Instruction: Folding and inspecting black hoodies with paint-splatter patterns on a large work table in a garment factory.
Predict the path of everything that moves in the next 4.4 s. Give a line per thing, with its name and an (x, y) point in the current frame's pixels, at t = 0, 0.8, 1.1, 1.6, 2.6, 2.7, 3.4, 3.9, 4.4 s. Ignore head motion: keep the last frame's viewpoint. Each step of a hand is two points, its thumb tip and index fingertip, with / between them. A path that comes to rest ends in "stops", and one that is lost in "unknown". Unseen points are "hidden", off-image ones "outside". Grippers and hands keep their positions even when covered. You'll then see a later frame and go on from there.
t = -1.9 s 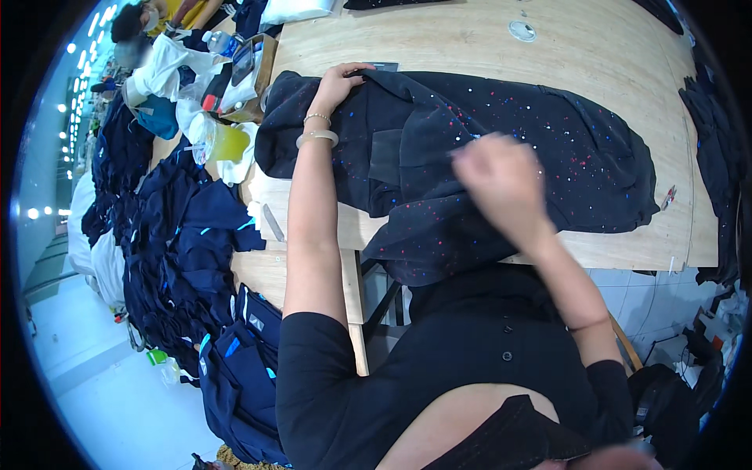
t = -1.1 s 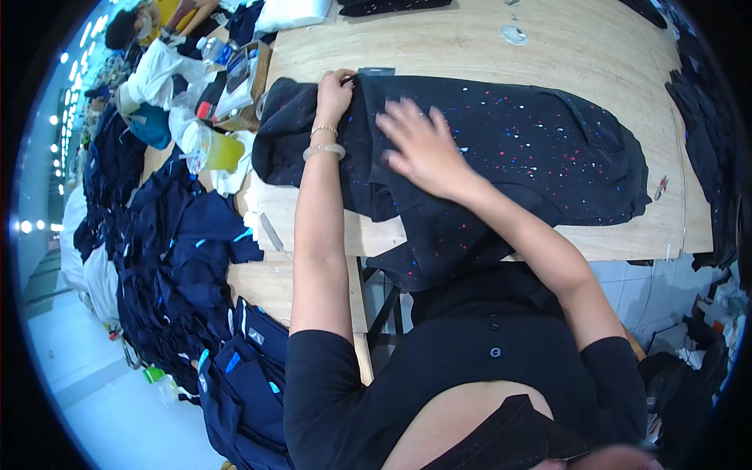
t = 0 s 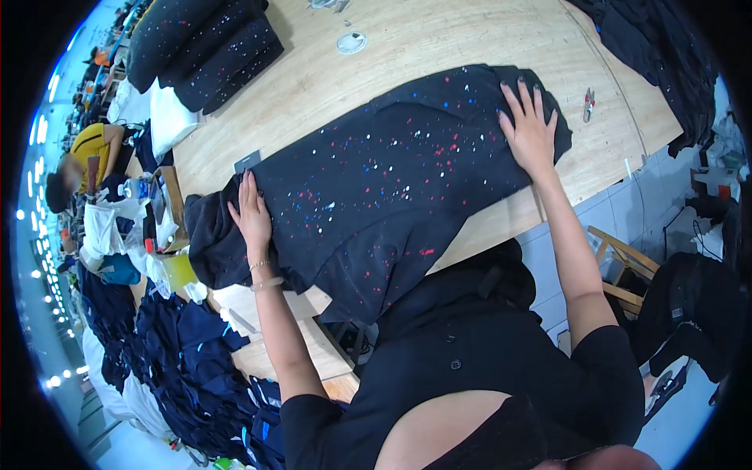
black paint-splatter hoodie: (382, 182) (367, 182) (347, 189) (380, 157) (386, 168) (386, 167) (390, 159) stops
left hand: (258, 195)/(250, 172) (243, 179)/(267, 176) (238, 186)/(262, 186) (263, 163)/(261, 164) (260, 168)/(257, 173) (259, 167)/(256, 172) (457, 147)/(462, 123) (462, 150)/(469, 124) unknown
right hand: (501, 111)/(506, 83) (381, 317)/(382, 315) (476, 186)/(459, 178) (559, 73)/(555, 76) (493, 194)/(484, 201) (499, 191)/(489, 197) (503, 162)/(496, 171) (511, 152)/(509, 179) (499, 154)/(501, 179)

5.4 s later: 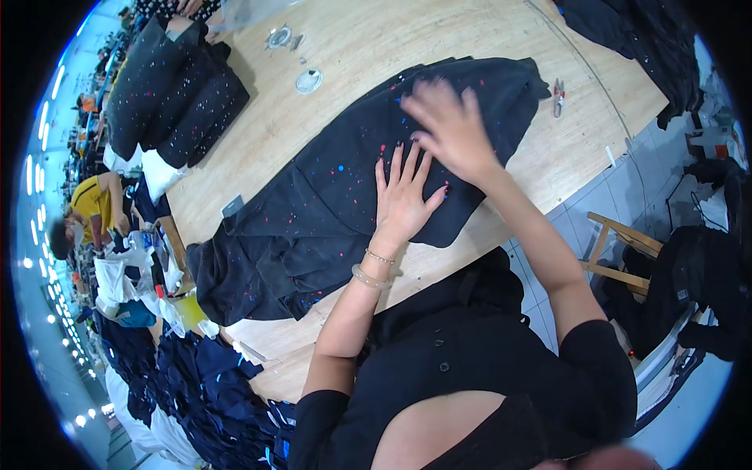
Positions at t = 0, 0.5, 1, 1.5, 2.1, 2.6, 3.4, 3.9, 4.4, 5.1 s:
black paint-splatter hoodie: (367, 182) (388, 188) (388, 172) (379, 165) (365, 185) (331, 210) (316, 225) (318, 219) (338, 205) (369, 193)
left hand: (441, 189)/(427, 150) (396, 124)/(383, 100) (379, 97)/(375, 91) (465, 215)/(449, 164) (465, 260)/(471, 224) (286, 252)/(290, 241) (242, 247)/(221, 239) (372, 217)/(364, 187) (383, 176)/(361, 143) (438, 160)/(418, 118)
right hand: (425, 136)/(420, 106) (546, 89)/(547, 80) (521, 48)/(527, 53) (527, 42)/(517, 49) (527, 79)/(537, 95) (421, 192)/(383, 179) (404, 224)/(369, 220) (350, 118)/(352, 112) (480, 56)/(496, 60) (536, 90)/(553, 84)

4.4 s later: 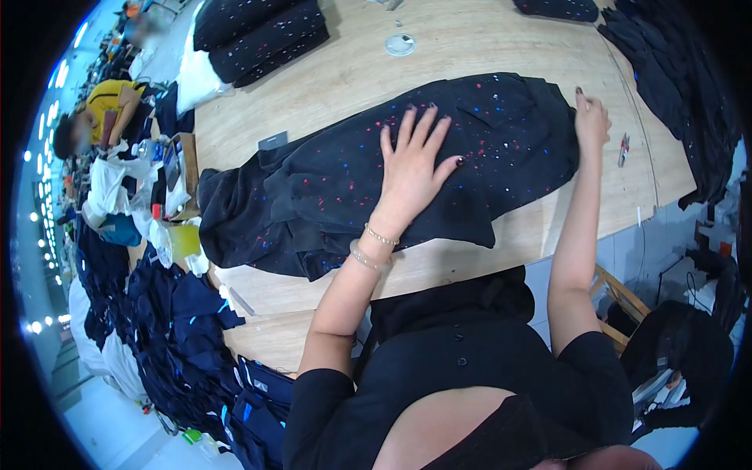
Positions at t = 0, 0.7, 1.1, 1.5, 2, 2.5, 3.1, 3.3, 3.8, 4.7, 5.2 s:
black paint-splatter hoodie: (394, 174) (430, 173) (436, 177) (434, 175) (432, 174) (438, 169) (414, 177) (408, 177) (430, 176) (440, 174) (444, 173)
left hand: (458, 162)/(450, 122) (506, 166)/(504, 122) (508, 180)/(502, 146) (495, 173)/(497, 147) (506, 201)/(517, 168) (506, 227)/(524, 196) (320, 237)/(303, 218) (237, 251)/(238, 251) (361, 247)/(369, 231) (396, 158)/(399, 143) (390, 152)/(394, 131)
right hand: (569, 90)/(577, 99) (606, 140)/(620, 141) (533, 213)/(534, 225) (529, 211)/(527, 207) (533, 196)/(527, 176) (622, 161)/(623, 159) (490, 153)/(490, 120) unknown

